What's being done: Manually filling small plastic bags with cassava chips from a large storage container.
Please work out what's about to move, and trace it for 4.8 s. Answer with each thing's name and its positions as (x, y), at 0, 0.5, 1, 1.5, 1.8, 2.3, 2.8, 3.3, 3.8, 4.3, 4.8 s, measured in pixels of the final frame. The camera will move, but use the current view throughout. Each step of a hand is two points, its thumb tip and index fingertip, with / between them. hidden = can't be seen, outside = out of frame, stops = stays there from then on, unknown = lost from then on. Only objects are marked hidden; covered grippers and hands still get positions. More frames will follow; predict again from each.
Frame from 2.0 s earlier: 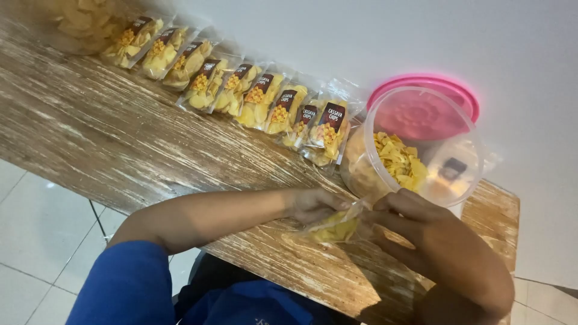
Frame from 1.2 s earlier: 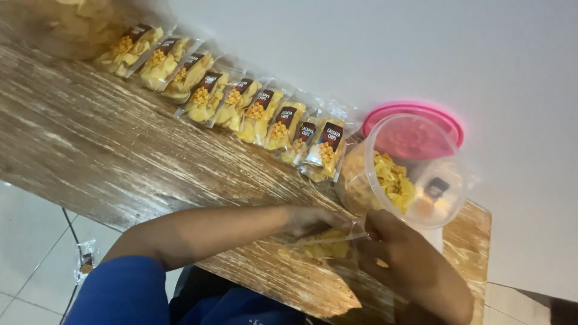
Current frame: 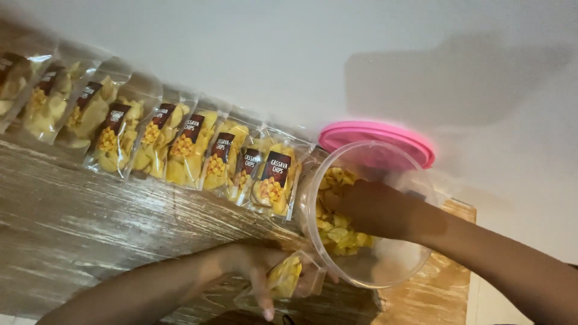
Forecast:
small clear plastic bag of chips: (289, 276) (293, 282) (291, 284) (289, 274) (288, 271) (284, 289) (287, 286) (285, 287) (286, 301) (280, 298) (283, 295)
pinch of yellow cassava chips: hidden hidden hidden (357, 249) (355, 264) (353, 261) (371, 263) hidden hidden hidden hidden
left hand: (267, 314)/(293, 293) (268, 311)/(313, 289) (284, 290)/(320, 286) (296, 272)/(313, 279) (292, 271)/(313, 275) (297, 282)/(312, 288) (291, 285)/(317, 284) (289, 277)/(307, 287) (296, 294)/(314, 320) (283, 281)/(292, 311) (287, 271)/(290, 307)
right hand: (328, 201)/(335, 220) (369, 207)/(347, 206) (362, 210)/(345, 197) (373, 251)/(354, 240) (364, 269)/(342, 254) (351, 271)/(338, 249) (364, 272)/(354, 262) (348, 324)/(343, 315) outside outside/(329, 316) outside/(319, 306)

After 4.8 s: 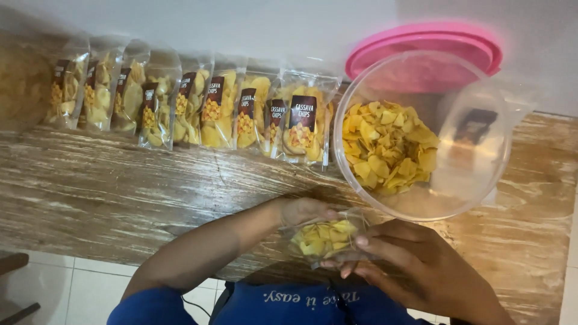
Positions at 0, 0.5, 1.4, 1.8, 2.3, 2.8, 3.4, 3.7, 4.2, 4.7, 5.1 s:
small clear plastic bag of chips: (329, 237) (331, 236) (335, 238) (337, 232) (336, 227) (333, 230) (338, 233) (337, 229) (340, 231) stops
pinch of yellow cassava chips: hidden hidden hidden hidden (407, 170) (427, 171) (434, 189) (421, 191) (390, 240) (379, 247) (373, 245)
left hand: (333, 217)/(342, 250) (344, 220)/(368, 215) (336, 236)/(363, 260) (333, 231)/(377, 235) (336, 223)/(371, 222) (327, 228)/(367, 242) (325, 241)/(378, 236) (324, 241)/(376, 230) (321, 245)/(372, 229) (324, 245)/(372, 237) (322, 247)/(374, 240)
right hand: (360, 271)/(359, 241) (368, 271)/(377, 228) (408, 168)/(382, 124) (395, 175)/(375, 170) (426, 178)/(409, 159) (454, 188)/(429, 168) (445, 204)/(437, 182) (444, 206)/(425, 181) (437, 238)/(390, 221) (408, 254)/(373, 228) (403, 257)/(371, 230)

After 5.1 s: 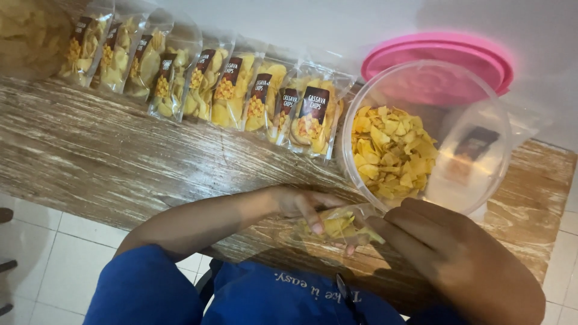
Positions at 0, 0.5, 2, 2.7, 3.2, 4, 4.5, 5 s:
small clear plastic bag of chips: (338, 225) (338, 224) (340, 232) (330, 235) (315, 240) (316, 236) (355, 251) (372, 244)
pinch of yellow cassava chips: (368, 235) (363, 226) (342, 225) hidden hidden hidden hidden hidden
left hand: (317, 233)/(367, 234) (319, 235)/(365, 236) (312, 245)/(361, 233) (314, 245)/(366, 230) (320, 232)/(344, 239) (320, 224)/(355, 227) (323, 276)/(374, 249) (353, 241)/(372, 221)
right hand: (395, 250)/(369, 219) (390, 250)/(366, 211) (341, 274)/(354, 246) (358, 253)/(343, 234) (325, 266)/(318, 242) (326, 247)/(325, 230) (383, 278)/(366, 252) (385, 257)/(382, 249)

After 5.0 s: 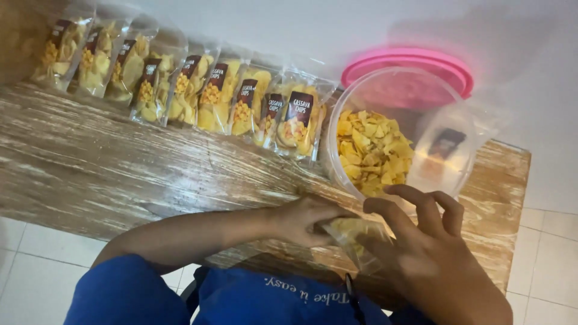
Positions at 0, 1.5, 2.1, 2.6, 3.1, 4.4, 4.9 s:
small clear plastic bag of chips: (358, 239) (344, 225) (347, 222) (357, 221) (353, 218) (352, 218) (332, 217)
pinch of yellow cassava chips: hidden hidden hidden hidden hidden (382, 227) (348, 225)
left hand: (339, 239)/(356, 219) (340, 237)/(356, 197) (344, 237)/(354, 200) (340, 228)/(355, 199) (340, 231)/(351, 203) (336, 226)/(357, 191) (335, 235)/(356, 206)
right hand: (371, 250)/(368, 242) (364, 228)/(357, 228) (363, 245)/(351, 219) (391, 147)/(384, 134) (385, 152)/(366, 125) (417, 246)/(394, 229) (353, 227)/(356, 231)

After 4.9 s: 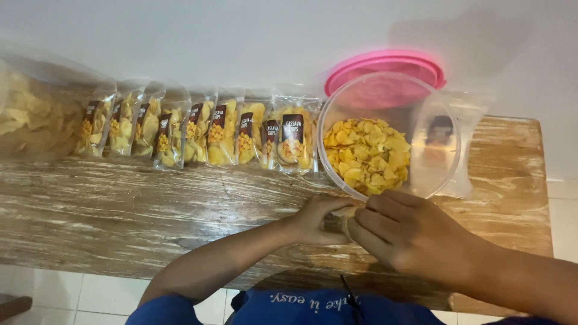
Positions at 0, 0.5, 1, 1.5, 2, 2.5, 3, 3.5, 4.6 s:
small clear plastic bag of chips: (345, 221) (346, 224) (349, 226) (353, 227) (344, 226) (339, 225) (336, 219) (338, 221) (358, 214)
pinch of yellow cassava chips: (350, 221) (348, 227) (353, 233) (354, 229) hidden hidden hidden hidden hidden
right hand: (355, 222)/(359, 226) (362, 222)/(357, 221) (374, 248)/(360, 231) (381, 232)/(382, 234) (355, 213)/(367, 226) (362, 226)/(362, 230) (346, 211)/(357, 218) (355, 215)/(361, 220) (382, 169)/(356, 142)

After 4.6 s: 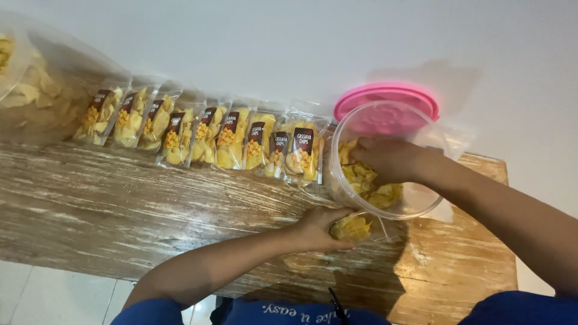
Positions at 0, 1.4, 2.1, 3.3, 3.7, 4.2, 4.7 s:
pinch of yellow cassava chips: hidden (383, 191) (397, 221) (372, 226) hidden hidden hidden
right hand: (377, 189)/(356, 162) (401, 198)/(392, 200) (412, 226)/(393, 222) (413, 241)/(378, 243) (418, 234)/(381, 230) (402, 251)/(380, 231) (394, 252)/(378, 227)

